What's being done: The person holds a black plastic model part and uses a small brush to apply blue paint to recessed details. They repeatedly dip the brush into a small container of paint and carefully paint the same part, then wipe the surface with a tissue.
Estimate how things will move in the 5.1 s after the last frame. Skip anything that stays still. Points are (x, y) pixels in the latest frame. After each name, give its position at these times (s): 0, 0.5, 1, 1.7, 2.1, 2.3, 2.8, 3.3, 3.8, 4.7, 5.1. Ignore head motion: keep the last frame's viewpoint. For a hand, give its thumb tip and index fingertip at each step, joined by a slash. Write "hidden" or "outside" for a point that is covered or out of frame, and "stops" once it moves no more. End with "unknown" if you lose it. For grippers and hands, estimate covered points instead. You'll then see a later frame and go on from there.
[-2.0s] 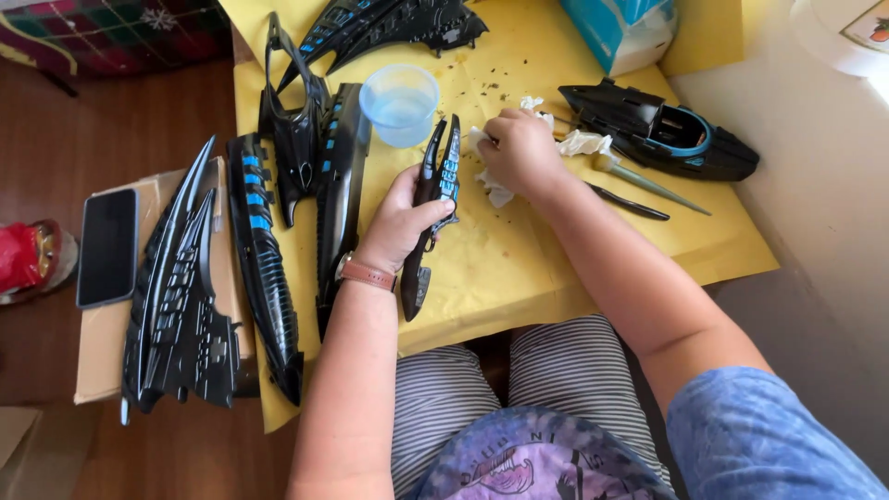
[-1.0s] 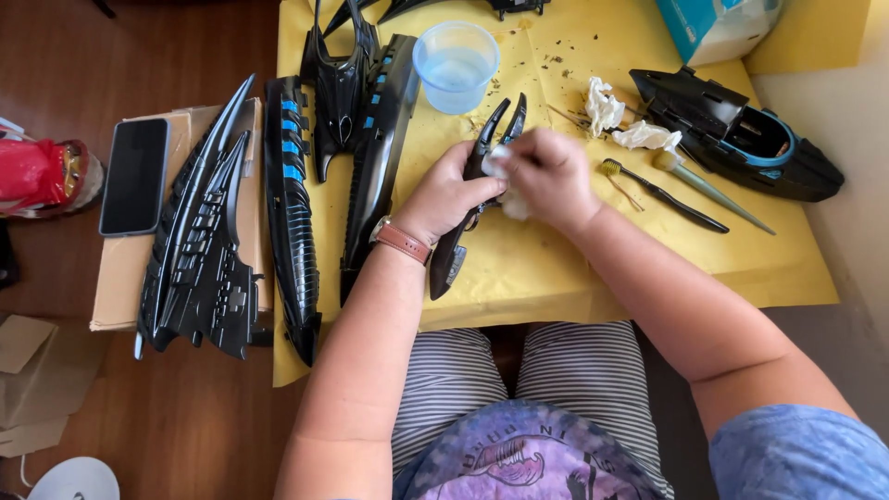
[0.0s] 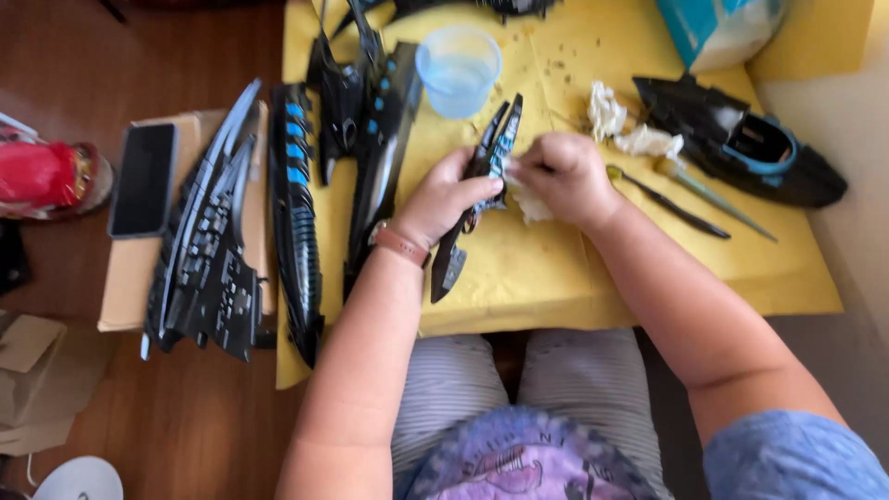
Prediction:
black forked model part with blue details: (479, 190) (487, 193) (494, 193) (495, 194) (501, 198) (506, 196) (508, 200) (516, 191) (504, 184) (495, 179) (490, 182)
crumpled white tissue: (525, 192) (539, 190) (536, 171) (521, 190) (559, 143) (553, 154) (571, 135) (590, 121) (577, 121) (578, 109) (532, 178)
left hand: (505, 187)/(502, 164) (510, 193)/(506, 170) (512, 197)/(516, 174) (498, 190)/(514, 172) (501, 191)/(521, 183) (511, 197)/(527, 176) (519, 210)/(529, 165) (517, 216)/(526, 143) (510, 209)/(509, 133) (510, 188)/(506, 138) (511, 185)/(502, 144)
right hand: (504, 170)/(515, 163) (524, 151)/(539, 146) (523, 140)/(538, 135) (513, 158)/(535, 150) (550, 125)/(576, 133) (546, 129)/(573, 139) (564, 101)/(588, 120) (599, 85)/(614, 98) (593, 98)/(601, 101) (574, 126)/(596, 86) (537, 149)/(531, 146)

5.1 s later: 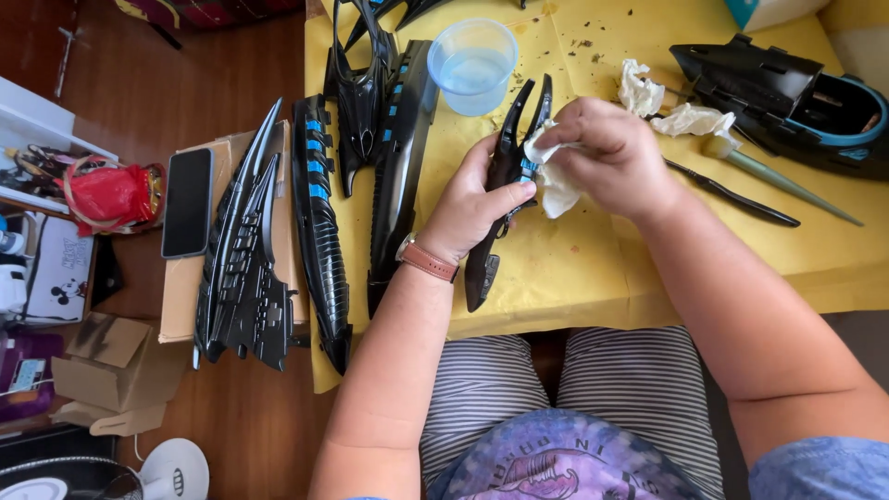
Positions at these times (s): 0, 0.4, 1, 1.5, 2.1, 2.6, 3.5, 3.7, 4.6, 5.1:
black forked model part with blue details: (507, 181) (507, 182) (508, 177) (506, 182) (510, 189) (515, 191) (508, 187) (509, 187) (509, 172) (488, 165)
crumpled white tissue: (551, 174) (547, 169) (549, 166) (542, 157) (548, 163) (547, 159) (529, 181) (535, 181) (628, 97) (628, 95)
left hand: (528, 183)/(519, 137) (531, 184)/(517, 142) (539, 177)/(510, 122) (538, 182)/(507, 129) (538, 185)/(523, 141) (541, 190)/(526, 147) (535, 182)/(523, 158) (534, 181)/(525, 157) (515, 189)/(520, 124) (479, 171)/(507, 118)
right hand: (556, 140)/(548, 139) (542, 139)/(536, 136) (540, 138)/(551, 130) (550, 133)/(537, 139) (546, 144)/(569, 153) (546, 136)/(565, 155) (528, 159)/(557, 178) (528, 160)/(556, 180) (644, 87)/(646, 83) (641, 84)/(645, 83)

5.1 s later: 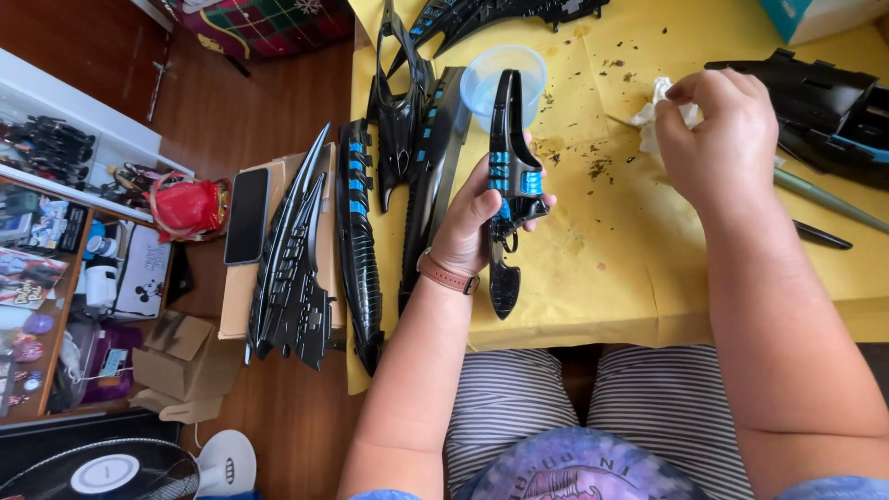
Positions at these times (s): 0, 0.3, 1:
black forked model part with blue details: (510, 185) (503, 183) (493, 178)
left hand: (498, 192)/(531, 140) (486, 187)/(534, 141) (478, 180)/(514, 132)
right hand: (671, 102)/(675, 101) (666, 104)/(674, 103) (784, 191)/(804, 219)

